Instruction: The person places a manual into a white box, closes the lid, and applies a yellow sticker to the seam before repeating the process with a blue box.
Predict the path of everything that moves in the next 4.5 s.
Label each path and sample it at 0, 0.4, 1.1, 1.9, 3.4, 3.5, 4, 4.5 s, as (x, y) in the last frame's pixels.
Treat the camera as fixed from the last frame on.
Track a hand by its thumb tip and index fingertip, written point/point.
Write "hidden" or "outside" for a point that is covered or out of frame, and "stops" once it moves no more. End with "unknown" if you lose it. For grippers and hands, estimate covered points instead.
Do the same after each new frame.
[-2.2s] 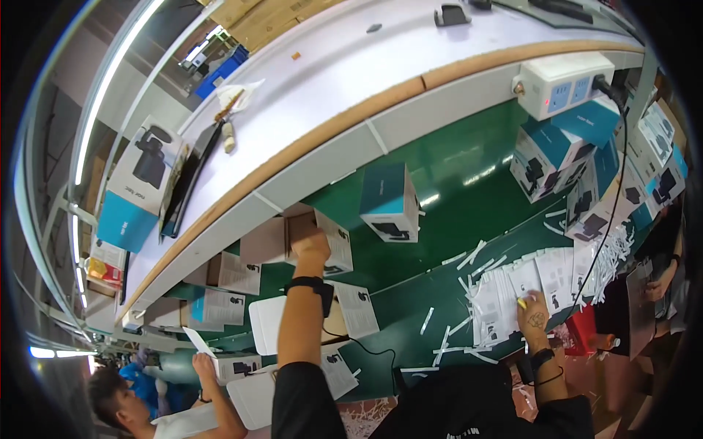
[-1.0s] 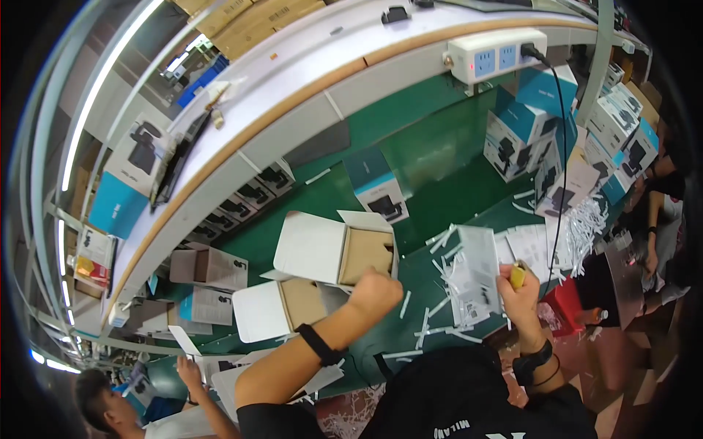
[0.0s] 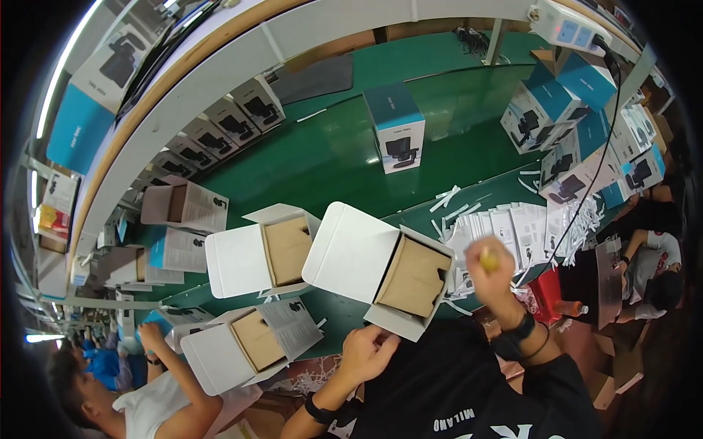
yellow utility knife: (489, 261) (450, 269) (458, 273) (458, 271) (373, 299) (371, 301) (472, 200) (464, 293)
white and teal product box: (404, 277) (406, 276) (413, 268) (412, 264) (406, 271) (405, 266) (408, 261) (418, 264)
left hand: (400, 340)/(392, 340) (407, 327)/(382, 290) (429, 316)/(421, 269) (425, 316)/(425, 269) (428, 325)/(429, 312) (428, 321)/(429, 306) (437, 304)/(434, 289) (419, 288)/(429, 277)
right hand: (465, 260)/(469, 256) (432, 294)/(442, 276) (460, 281)/(460, 270) (457, 274)/(454, 266) (369, 309)/(377, 294) (368, 312)/(376, 298) (459, 205)/(459, 194) (468, 291)/(469, 276)

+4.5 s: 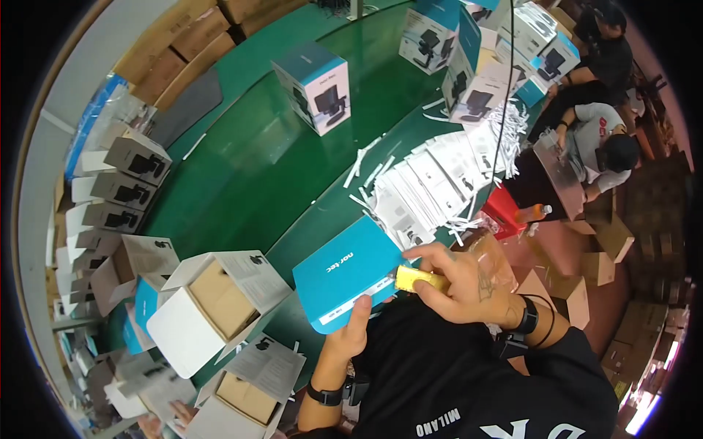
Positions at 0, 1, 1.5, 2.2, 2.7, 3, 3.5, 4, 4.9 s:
yellow utility knife: (418, 280) (407, 278) (447, 246) (410, 272) (407, 277) (407, 285) (407, 282) (409, 286) (433, 258)
white and teal product box: (348, 274) (350, 263) (347, 266) (350, 267) (344, 267) (350, 266) (351, 259) (354, 255) (265, 146)
left hand: (365, 293)/(371, 274) (382, 290)/(383, 273) (379, 292)/(377, 277) (361, 333)/(308, 313) (360, 310)/(337, 282) (360, 310)/(347, 279) (382, 292)/(375, 248) (366, 304)/(370, 240) (273, 157)/(240, 143)
right hand: (422, 277)/(416, 257) (394, 291)/(399, 265) (438, 279)/(429, 246) (403, 271)/(396, 263) (402, 275)/(393, 266) (408, 274)/(394, 268) (400, 279)/(392, 271) (402, 284)/(401, 276) (432, 268)/(424, 256)

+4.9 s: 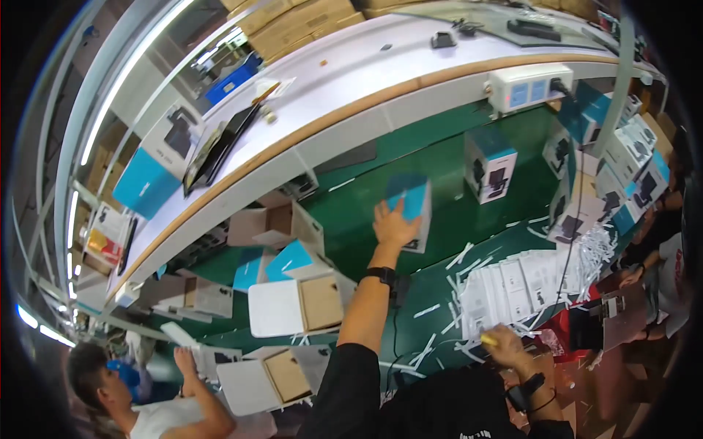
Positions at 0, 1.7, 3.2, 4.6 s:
yellow utility knife: (489, 340) (435, 353) (460, 303) (463, 314)
white and teal product box: (410, 211) (482, 179) stops
white and teal product box: (316, 304) (429, 304) (416, 311) (417, 311)
left hand: (414, 222)/(396, 203) (392, 340)/(391, 345) (436, 337)/(430, 301) (430, 339)/(427, 324)
right hand: (485, 347)/(484, 336) (425, 347)/(424, 335) (457, 301)/(463, 305) (459, 326)/(463, 324)

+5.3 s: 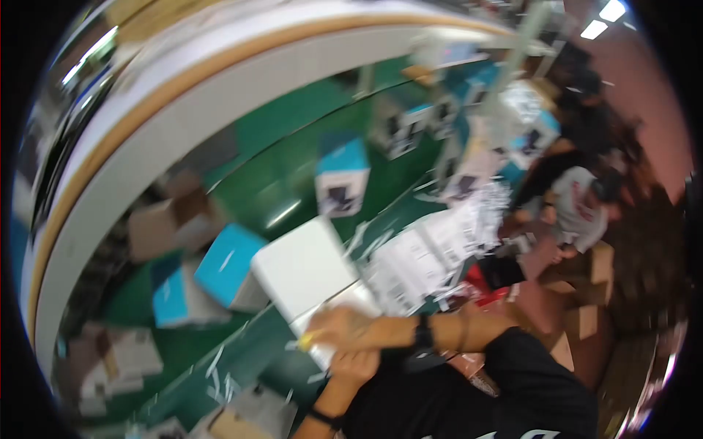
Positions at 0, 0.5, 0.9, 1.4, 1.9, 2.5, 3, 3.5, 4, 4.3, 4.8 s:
yellow utility knife: (306, 341) (355, 328) (319, 213) (399, 321) (396, 330) (415, 347) (389, 315) (373, 331) (388, 338) (385, 343) (376, 337)
white and teal product box: (332, 307) (315, 322) (324, 323) (341, 321) (343, 321) (335, 319) (334, 319) (325, 324) (329, 322) (331, 323) (335, 316)
left hand: (373, 346)/(376, 338) (364, 351)/(361, 343) (379, 350)/(367, 341) (361, 338)/(362, 322) (367, 335)/(367, 319) (364, 337)/(365, 323) (358, 344)/(359, 324) (330, 361)/(311, 340) (329, 361)/(323, 344) (338, 352)/(328, 338) (347, 341)/(338, 306)
right hand: (318, 345)/(314, 339) (359, 348)/(360, 331) (315, 227)/(317, 231) (400, 331)/(401, 317) (391, 332)/(389, 330) (413, 365)/(395, 351) (380, 333)/(365, 304) (366, 337)/(357, 318) (376, 338)/(367, 326) (377, 341)/(369, 333) (366, 342)/(368, 329)

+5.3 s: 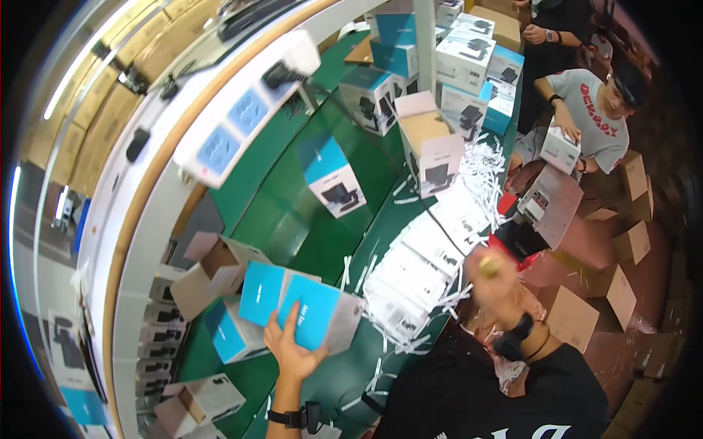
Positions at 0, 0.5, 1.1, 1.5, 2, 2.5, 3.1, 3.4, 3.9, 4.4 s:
yellow utility knife: (490, 264) (410, 162) (501, 243) (433, 257) (418, 286) (341, 414) (334, 419) (337, 417) (334, 422) (335, 416)
white and teal product box: (319, 315) (327, 213) (325, 206) stops
white and teal product box: (432, 151) (420, 146) (319, 265) (339, 349) (336, 377) (332, 379) (339, 373) (337, 367) stops
white paper manual: hidden hidden hidden (429, 249) (386, 284) (311, 407) (302, 409) (310, 406) stops
left hand: (328, 352)/(305, 307) (353, 221)/(328, 182) (331, 286)/(298, 273) (301, 355)/(296, 340) (326, 399)/(298, 372) (333, 427)/(287, 416) (327, 421)/(303, 396) (290, 404)/(290, 395) (291, 414)/(294, 406) (295, 416)/(286, 406)
right hand: (468, 267)/(472, 253) (424, 169)/(423, 163) (476, 227)/(480, 217) (442, 257)/(443, 251) (412, 289)/(412, 282) (335, 417)/(341, 412) (342, 416)/(339, 409) (344, 420)/(339, 411) (340, 429)/(303, 415) (345, 418)/(311, 410)

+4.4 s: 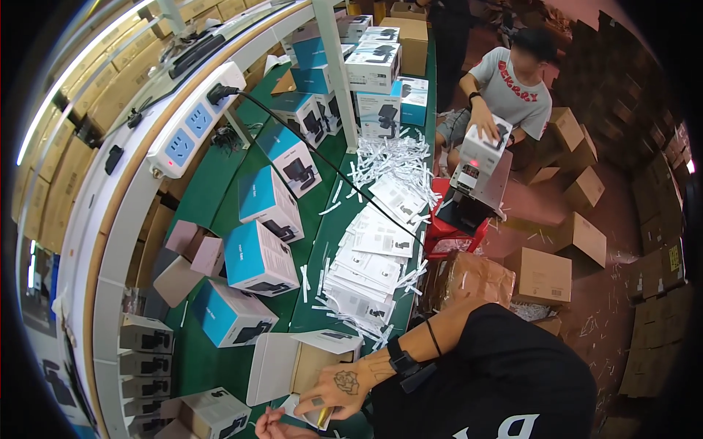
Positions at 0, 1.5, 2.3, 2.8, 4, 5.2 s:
yellow utility knife: (325, 416) (332, 346) (344, 355) (349, 351) (317, 406) (327, 328)
white and teal product box: (313, 370) (316, 389) (323, 385) (324, 384) (325, 381) (322, 390)
left hand: (287, 428)/(274, 420) (327, 413)/(305, 411) (363, 389)/(322, 382) (366, 389)/(325, 380) (373, 396)/(364, 388) (366, 393)/(360, 386)
right hand: (337, 416)/(299, 414) (334, 372)/(319, 347) (343, 356)/(342, 348) (347, 354)/(351, 348) (322, 406)/(314, 398) (332, 337)/(312, 317)

